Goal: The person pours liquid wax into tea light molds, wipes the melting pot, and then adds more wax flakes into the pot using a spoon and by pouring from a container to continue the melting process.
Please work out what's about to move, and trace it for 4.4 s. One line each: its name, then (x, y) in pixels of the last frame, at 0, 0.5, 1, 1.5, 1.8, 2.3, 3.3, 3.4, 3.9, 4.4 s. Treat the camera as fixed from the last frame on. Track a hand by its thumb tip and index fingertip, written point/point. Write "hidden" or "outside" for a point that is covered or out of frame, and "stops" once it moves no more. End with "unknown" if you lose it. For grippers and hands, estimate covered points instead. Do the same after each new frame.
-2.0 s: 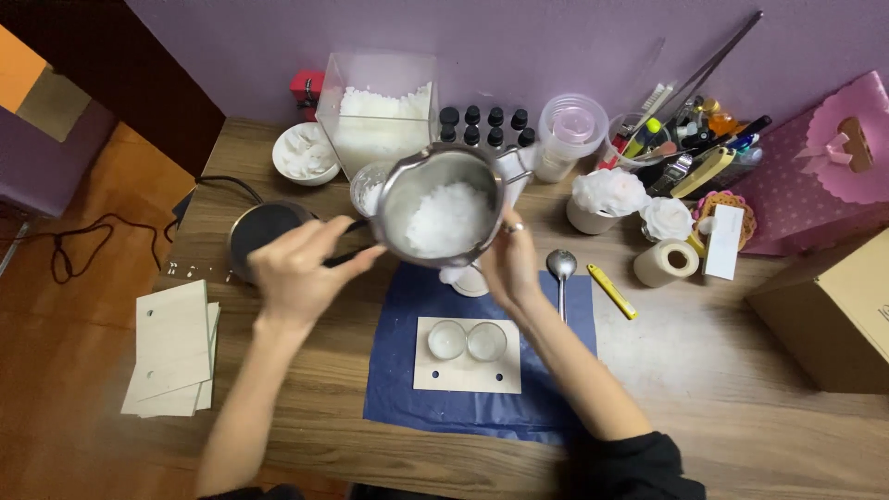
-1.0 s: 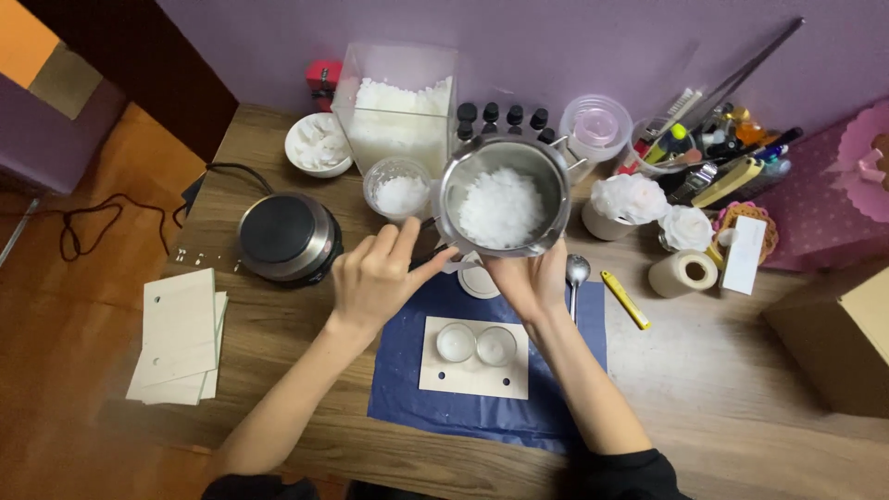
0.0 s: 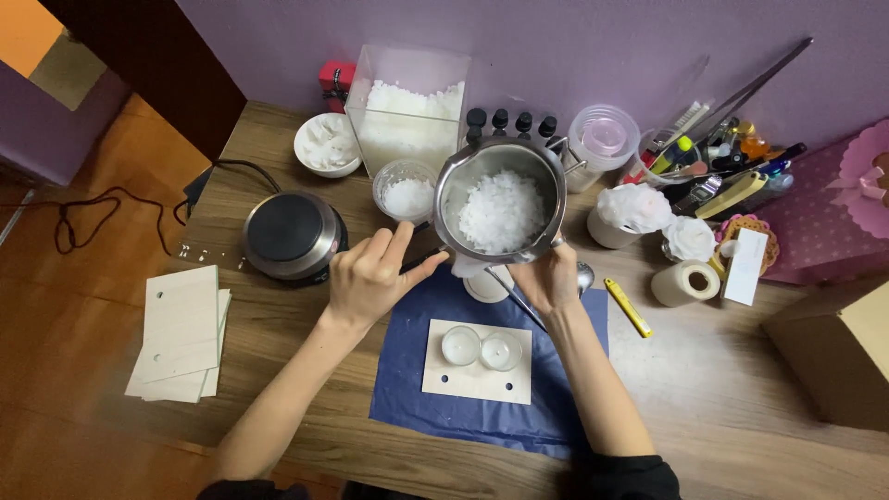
steel melting pot with black handle: (499, 200) (480, 210) (470, 209) (464, 208) (457, 207) (356, 184) (427, 206) (436, 206) (433, 207) (445, 210)
white paper tissue: (472, 267) (492, 293) (504, 287) (514, 276) (522, 253) (511, 253) (403, 287) (414, 290) (453, 285) (429, 296)
left hand: (444, 254)/(407, 229) (428, 264)/(387, 241) (416, 262)/(376, 236) (412, 262)/(373, 238) (404, 258)/(366, 234) (305, 249)/(275, 228) (371, 260)/(333, 240) (380, 259)/(339, 238) (382, 264)/(337, 242) (389, 264)/(343, 240)
right hand: (546, 210)/(520, 199) (520, 232)/(506, 232) (515, 231)/(513, 251) (518, 221)/(517, 245) (513, 221)/(513, 242) (529, 217)/(514, 227) (483, 198)/(437, 197) (486, 206)/(448, 207) (477, 220)/(467, 219) (487, 234)/(471, 230)

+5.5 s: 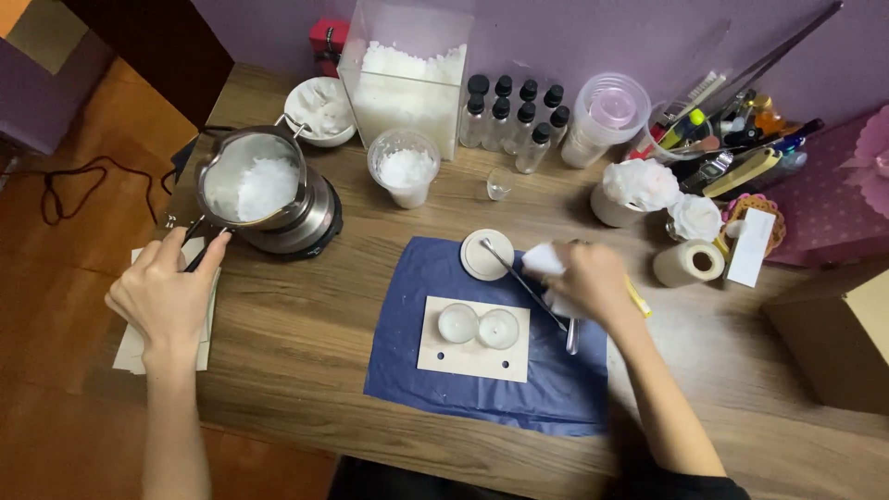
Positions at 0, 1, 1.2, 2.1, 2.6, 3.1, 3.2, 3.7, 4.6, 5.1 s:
steel melting pot with black handle: (254, 181) (239, 189) (239, 189) (249, 175) (259, 172) stops
white paper tissue: (547, 267) (577, 261) (545, 233) (549, 240) (544, 220) (500, 224) (517, 210) (532, 214) (498, 231) (499, 218)
left hand: (226, 235)/(188, 238) (265, 254)/(175, 210) (325, 259)/(245, 192) (254, 245)/(263, 200) (285, 239)/(286, 209) (477, 271)/(487, 238) (481, 276)/(494, 239) (487, 273)/(496, 243) (491, 284)/(481, 232) (493, 282)/(481, 231)
right hand: (533, 272)/(563, 262) (592, 226)/(590, 230) (578, 212)/(572, 204) (567, 217)/(568, 203) (566, 202)/(565, 190) (506, 253)/(505, 244) (521, 233)/(526, 228) (536, 235)/(534, 222) (500, 248)/(491, 238) (502, 242)/(495, 238)

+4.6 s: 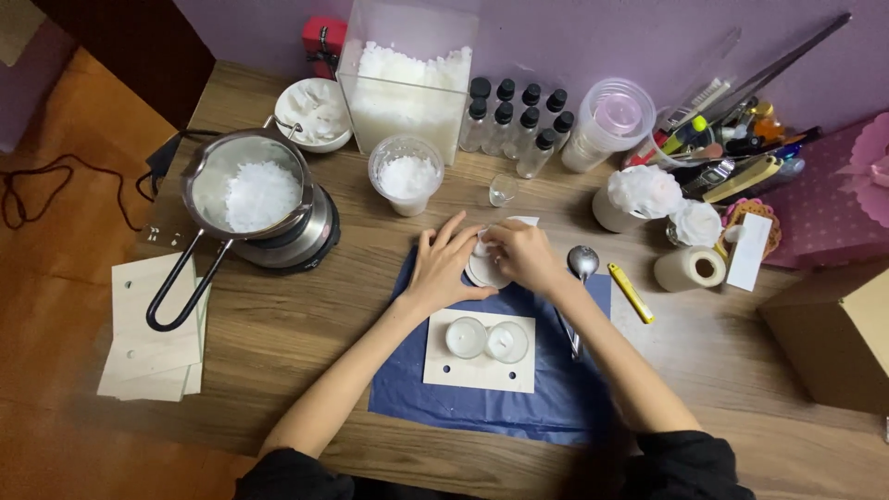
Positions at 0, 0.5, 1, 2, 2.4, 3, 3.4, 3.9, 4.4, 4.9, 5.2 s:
white paper tissue: (497, 239) (498, 225) (487, 226) (502, 237) (508, 253) (506, 260) (491, 237) (481, 230) (475, 231) (466, 267) (466, 275)
left hand: (491, 294)/(479, 240) (493, 292)/(479, 238) (486, 291)/(475, 243) (495, 289)/(476, 239) (492, 290)/(475, 244) (471, 290)/(471, 228) (485, 285)/(472, 239) (484, 286)/(470, 242) (483, 286)/(467, 246) (475, 285)/(489, 218) (476, 289)/(491, 241)
right hand: (499, 256)/(490, 246) (501, 250)/(494, 246) (487, 254)/(477, 256) (519, 253)/(513, 244) (516, 275)/(513, 265) (528, 250)/(519, 243) (504, 243)/(499, 234) (493, 245)/(484, 235) (489, 246)/(481, 240) (469, 270)/(469, 276) (475, 273)/(474, 285)

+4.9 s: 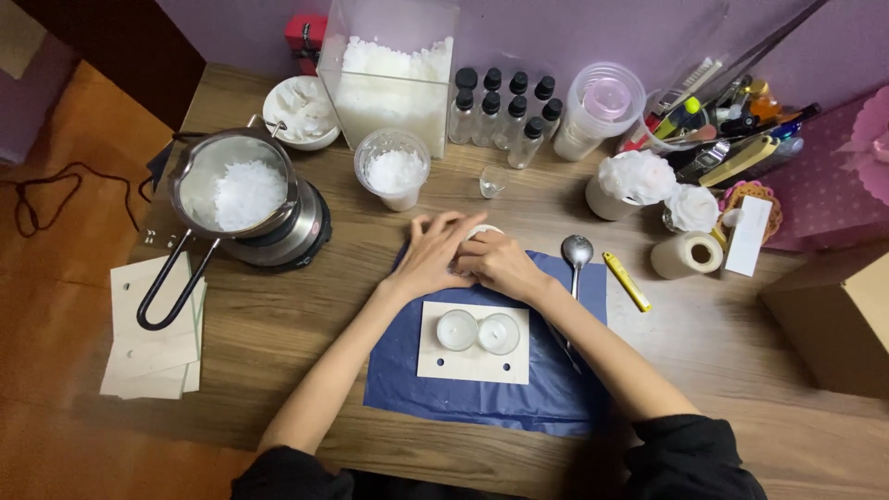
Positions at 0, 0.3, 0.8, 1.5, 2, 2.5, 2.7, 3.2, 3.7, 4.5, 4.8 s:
white paper tissue: (461, 264) (460, 272) (473, 288) (522, 237) (499, 223) (534, 219) (519, 230) (522, 211) (535, 221) stops
left hand: (471, 281)/(483, 214) (473, 285)/(486, 237) (479, 285)/(484, 238) (474, 265)/(486, 239) (472, 265)/(487, 236) (488, 279)/(483, 238) (491, 278)/(488, 224) (477, 275)/(471, 222) (334, 278)/(342, 309) (296, 264)/(195, 250) (315, 254)/(210, 234)
right hand: (464, 266)/(464, 272) (469, 270)/(468, 281) (490, 271)/(485, 286) (545, 243)/(531, 245) (515, 242)/(509, 233) (560, 240)/(554, 220) (538, 257)/(531, 237) (537, 225)/(530, 216) (555, 299)/(545, 304) (565, 307)/(539, 300) (561, 308)/(535, 302)

